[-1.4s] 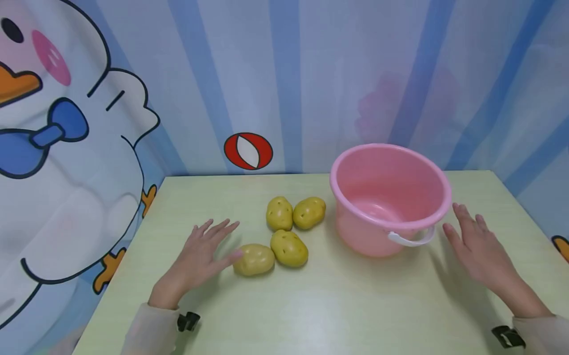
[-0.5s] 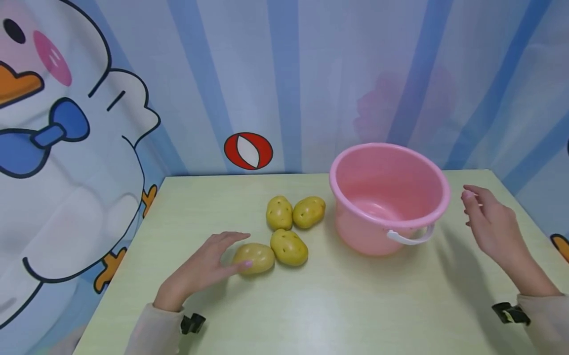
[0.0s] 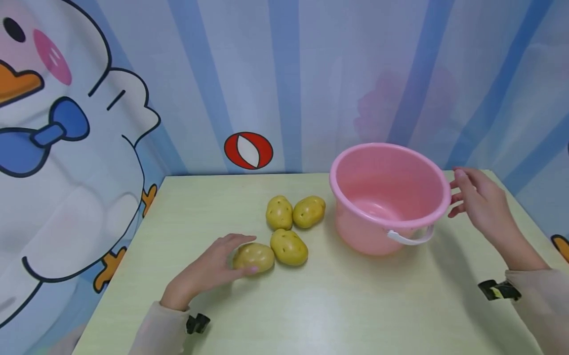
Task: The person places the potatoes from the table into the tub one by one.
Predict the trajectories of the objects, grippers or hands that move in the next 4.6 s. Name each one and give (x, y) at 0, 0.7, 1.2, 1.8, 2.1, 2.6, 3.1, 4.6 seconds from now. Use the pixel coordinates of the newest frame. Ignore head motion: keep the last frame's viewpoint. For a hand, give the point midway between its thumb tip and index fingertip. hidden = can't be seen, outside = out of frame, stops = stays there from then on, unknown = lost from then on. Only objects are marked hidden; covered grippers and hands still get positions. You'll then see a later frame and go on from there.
smooth tan potato: (253, 258) (255, 260) (255, 256) (249, 244) (250, 238) (250, 226) (261, 218) (291, 194)
left hand: (259, 247) (262, 253) (260, 250) (255, 238) (256, 232) (257, 222) (266, 214) (293, 192)
right hand: (441, 171) (424, 163) stops

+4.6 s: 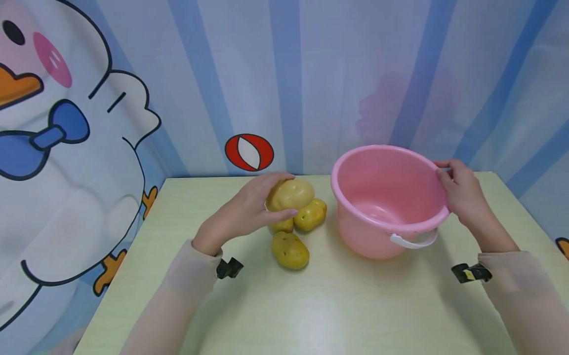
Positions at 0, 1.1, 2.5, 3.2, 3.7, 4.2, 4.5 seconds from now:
smooth tan potato: (292, 196) (324, 186) (366, 172) (381, 171) (389, 173) (377, 207) (377, 207)
left hand: (294, 194) (324, 185) (359, 173) (373, 172) stops

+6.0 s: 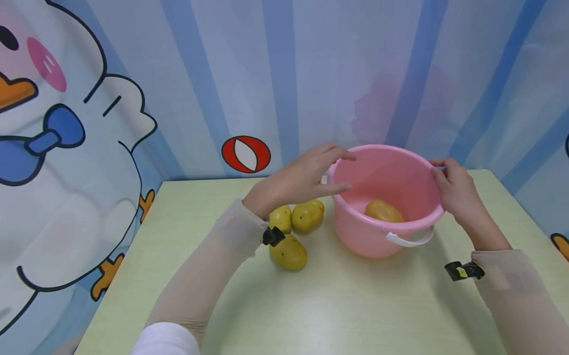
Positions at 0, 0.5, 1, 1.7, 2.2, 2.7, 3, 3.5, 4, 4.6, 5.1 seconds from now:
left hand: (348, 175) (337, 178) (325, 179) (310, 193) (302, 216) (297, 235) (296, 242) (296, 248) (294, 246) (290, 247) (289, 248)

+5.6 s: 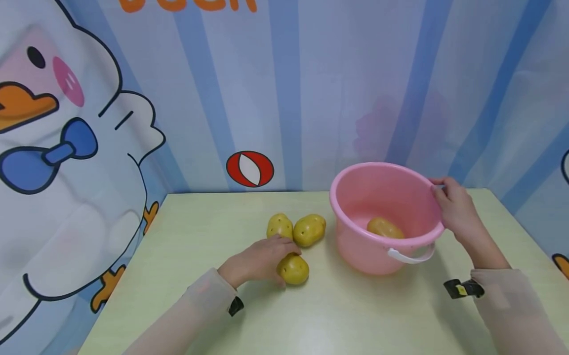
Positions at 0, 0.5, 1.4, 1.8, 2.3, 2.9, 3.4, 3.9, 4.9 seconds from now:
yellow potato with dark spots: (292, 268) (291, 267) (291, 260) (292, 259) (290, 249) (293, 239) (301, 231) (309, 223) (316, 207)
left hand: (292, 263) (292, 263) (292, 257) (293, 254) (291, 246) (293, 237) (301, 228) (307, 220) (314, 206)

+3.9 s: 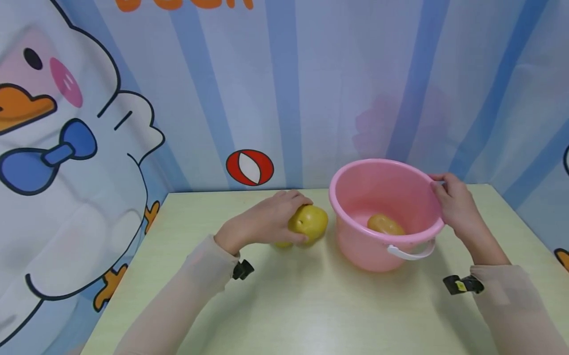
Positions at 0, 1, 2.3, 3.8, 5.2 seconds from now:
yellow potato with dark spots: (308, 221) (315, 204) (338, 192) (366, 186) hidden
left hand: (307, 218) (313, 204) (333, 192) (359, 187) (365, 191)

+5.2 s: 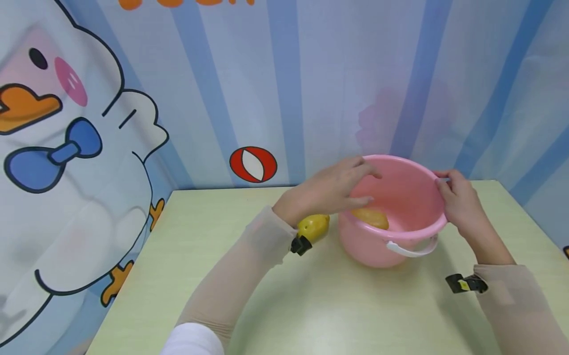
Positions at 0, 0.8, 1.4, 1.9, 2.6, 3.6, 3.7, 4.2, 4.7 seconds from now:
left hand: (369, 189) (351, 183) (340, 183) (326, 184) (305, 187) (292, 193) (291, 195) (291, 203) (290, 210)

